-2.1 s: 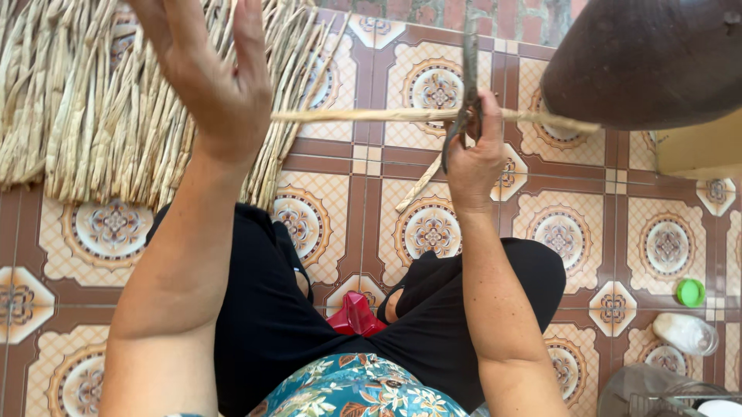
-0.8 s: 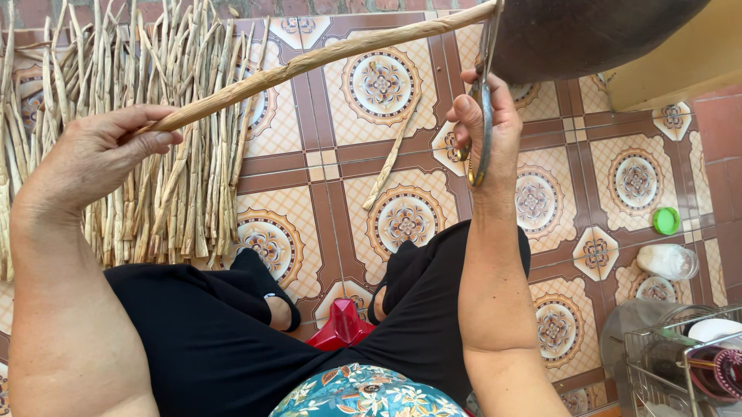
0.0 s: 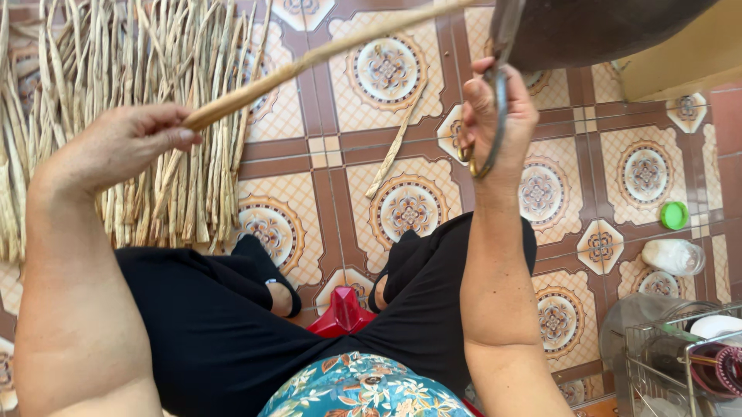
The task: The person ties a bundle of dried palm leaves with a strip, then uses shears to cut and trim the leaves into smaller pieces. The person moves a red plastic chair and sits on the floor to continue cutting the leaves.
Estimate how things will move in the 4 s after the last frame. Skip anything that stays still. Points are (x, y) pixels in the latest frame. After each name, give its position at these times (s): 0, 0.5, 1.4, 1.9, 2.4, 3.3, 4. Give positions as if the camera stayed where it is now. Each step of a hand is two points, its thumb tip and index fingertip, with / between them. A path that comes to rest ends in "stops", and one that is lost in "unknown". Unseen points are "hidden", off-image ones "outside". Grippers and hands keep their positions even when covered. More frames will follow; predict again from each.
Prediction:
large metal shears: (497, 67) (509, 62) (455, 50) (377, 47) (361, 68) (294, 98) (288, 103)
dried leaf stalk: (325, 53) (305, 107) (380, 166) stops
dried leaf stalk: (252, 87) (252, 87) (257, 101) (220, 40) (208, 165) (135, 116) (110, 120)
left hand: (193, 135)/(202, 130) (316, 114)/(308, 115) (242, 164)/(235, 161) (158, 19)/(168, 18) (220, 127)/(228, 115) (237, 93)/(232, 67) (250, 115)/(242, 94)
right hand: (474, 82)/(480, 70) (497, 69)/(490, 65) (441, 65)/(441, 64) (346, 75)/(363, 46) (321, 107)/(342, 52) (266, 172)/(294, 88) (254, 162)/(288, 96)

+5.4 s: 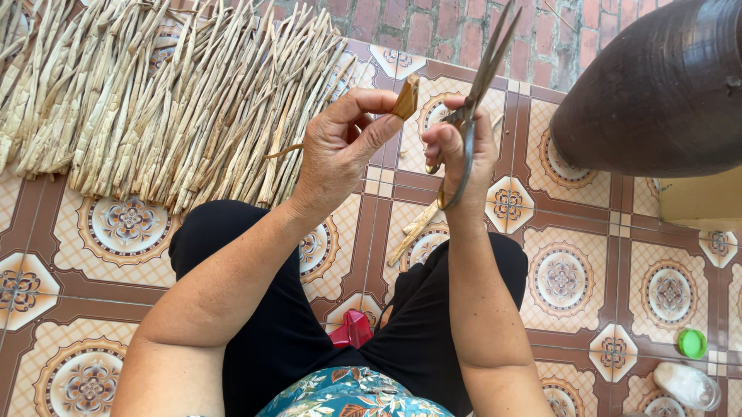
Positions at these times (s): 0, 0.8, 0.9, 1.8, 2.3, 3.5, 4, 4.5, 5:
large metal shears: (468, 111) (629, 157) (618, 150) (498, 95) (465, 86) (390, 137) (375, 136) (369, 140) (370, 141)
dried leaf stalk: (392, 111) (436, 149) (456, 152) (469, 199) stops
dried leaf stalk: hidden hidden hidden (299, 147) (336, 120) (338, 142) (341, 146) (351, 144) (354, 149)
dried leaf stalk: hidden hidden hidden (322, 137) (363, 110) (358, 86) stops
left hand: (398, 124)/(400, 108) (415, 207)/(420, 205) (417, 224)/(424, 221) (288, 203)/(290, 189) (338, 129)/(341, 129) (342, 123)/(344, 123) (338, 119)/(331, 124) (349, 127)/(338, 122) (353, 131)/(342, 126)
right hand: (445, 127)/(450, 103) (605, 163)/(605, 152) (593, 158)/(591, 148) (476, 109)/(477, 105) (447, 95)/(446, 89) (360, 167)/(381, 126) (347, 170)/(380, 126) (338, 171)/(373, 127) (342, 174)/(372, 134)

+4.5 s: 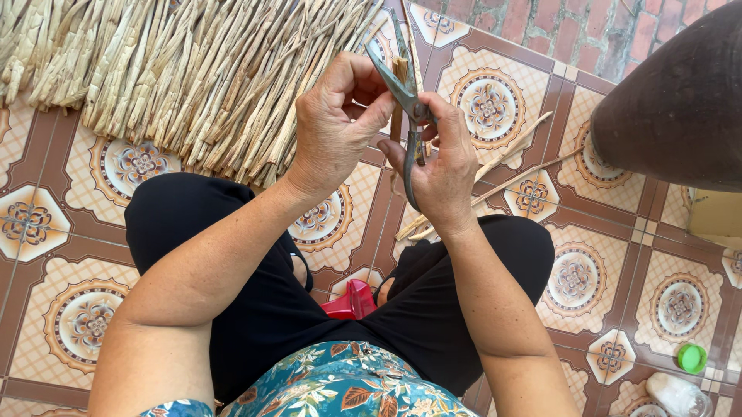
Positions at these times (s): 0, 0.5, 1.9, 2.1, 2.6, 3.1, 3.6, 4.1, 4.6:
large metal shears: (415, 111) (415, 112) (693, 148) (669, 131) (601, 117) (550, 100) (425, 123) (416, 113) (420, 118)
dried leaf stalk: (398, 114) (401, 119) (491, 187) (475, 202) stops
dried leaf stalk: (413, 46) (413, 46) (413, 46) (413, 46) (456, 23) (471, 88) (396, 173) (406, 149) (411, 180)
left hand: (396, 93)/(385, 86) (402, 98)/(390, 91) (428, 230)/(435, 230) (417, 180)/(426, 171) (411, 165)/(414, 161) (473, 47)/(475, 30) (394, 93)/(399, 79) (383, 88)/(393, 75) (395, 102)/(396, 90)
right hand: (375, 142)/(422, 97) (379, 145)/(418, 104) (670, 165)/(652, 152) (651, 150)/(629, 142) (586, 126)/(572, 120) (514, 122)/(537, 90) (387, 168)/(435, 112) (378, 158)/(429, 103) (383, 160)/(420, 107)

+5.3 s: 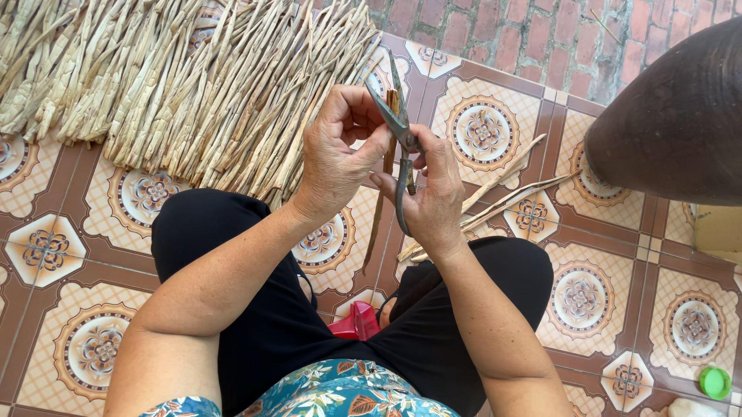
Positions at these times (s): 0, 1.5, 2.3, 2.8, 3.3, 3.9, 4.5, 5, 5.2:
large metal shears: (406, 137) (583, 117) (603, 122) (546, 101) (528, 113) (506, 123) (504, 132) (490, 112) (524, 125)
dried leaf stalk: (384, 180) (444, 124) (506, 208) stops
dried leaf stalk: hidden hidden (338, 125) (342, 133) (399, 84) (391, 205) (392, 222) (404, 263) (404, 263)
left hand: (392, 128)/(377, 113) (449, 179)/(462, 171) (335, 184)/(336, 179) (334, 191)/(323, 174) (398, 103)/(411, 77) (408, 183)/(425, 175) (407, 192)/(423, 183) (405, 175)/(409, 166) (394, 202)/(393, 196)
right hand: (368, 175)/(411, 127) (556, 127)/(565, 108) (580, 142)/(581, 126) (527, 116)/(527, 109) (508, 126)/(508, 110) (447, 172)/(481, 113) (455, 175)/(473, 120) (454, 143)/(464, 103) (499, 132)/(503, 114)

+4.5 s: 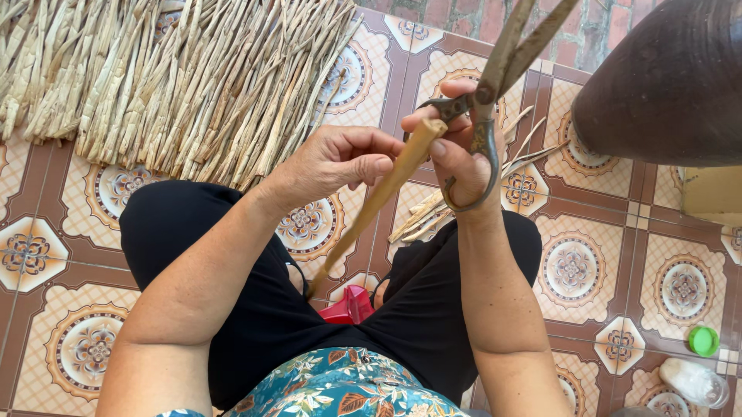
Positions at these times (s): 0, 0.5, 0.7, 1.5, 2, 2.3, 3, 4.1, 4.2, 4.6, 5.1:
large metal shears: (485, 96) (470, 77) (506, 91) (567, 99) (549, 76) (489, 89) (473, 92) (377, 128) (377, 126) (375, 129) (396, 119)
dried leaf stalk: (377, 199) (393, 241) (393, 241) (402, 204) (468, 146) (459, 147) (393, 163) (316, 126) (308, 126) (272, 127) (281, 129)
left hand: (388, 165)/(405, 156) (389, 152)/(393, 143) (382, 183)/(381, 177) (394, 218)/(390, 216) (393, 203)/(390, 197) (398, 163)/(398, 137) (400, 151)/(399, 133) (346, 105)/(349, 99) (346, 102)/(348, 96) (342, 100)/(345, 99) (340, 96)/(341, 89)
right hand: (437, 144)/(452, 86) (435, 112)/(444, 70) (481, 99)/(485, 80) (544, 100)/(547, 96) (498, 95)/(523, 71) (429, 120)/(467, 88) (413, 135)/(443, 87) (345, 178)/(378, 120) (344, 177)/(379, 119) (345, 171)/(372, 117) (360, 154)/(378, 115)

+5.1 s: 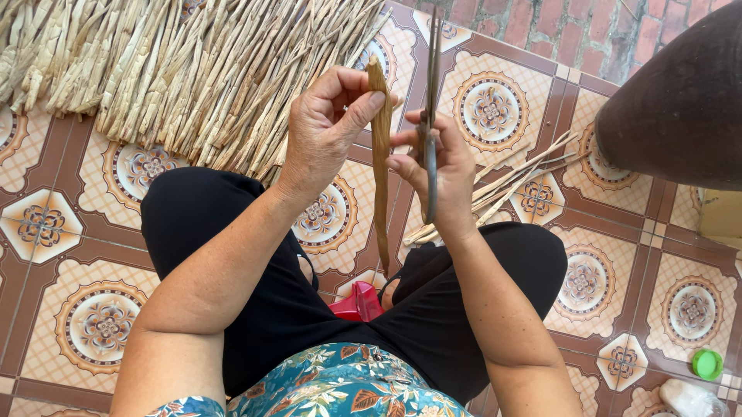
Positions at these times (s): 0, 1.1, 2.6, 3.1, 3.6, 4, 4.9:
large metal shears: (428, 125) (445, 103) (457, 110) (604, 136) (643, 155) (610, 87) (492, 48)
dried leaf stalk: (380, 162) (422, 136) (429, 125) (362, 84) (506, 170) (474, 157) (474, 157)
left hand: (377, 100)/(378, 92) (341, 67)/(350, 58) (351, 87)/(360, 74) (340, 74)/(341, 71) (418, 228)/(420, 224) (320, 170)/(315, 158) (333, 150)/(331, 135)
right hand: (389, 159)/(410, 120) (421, 145)/(429, 108) (441, 133)/(459, 99) (583, 106)/(616, 98) (638, 123)/(659, 116) (566, 97)/(582, 89) (462, 58)/(472, 44)

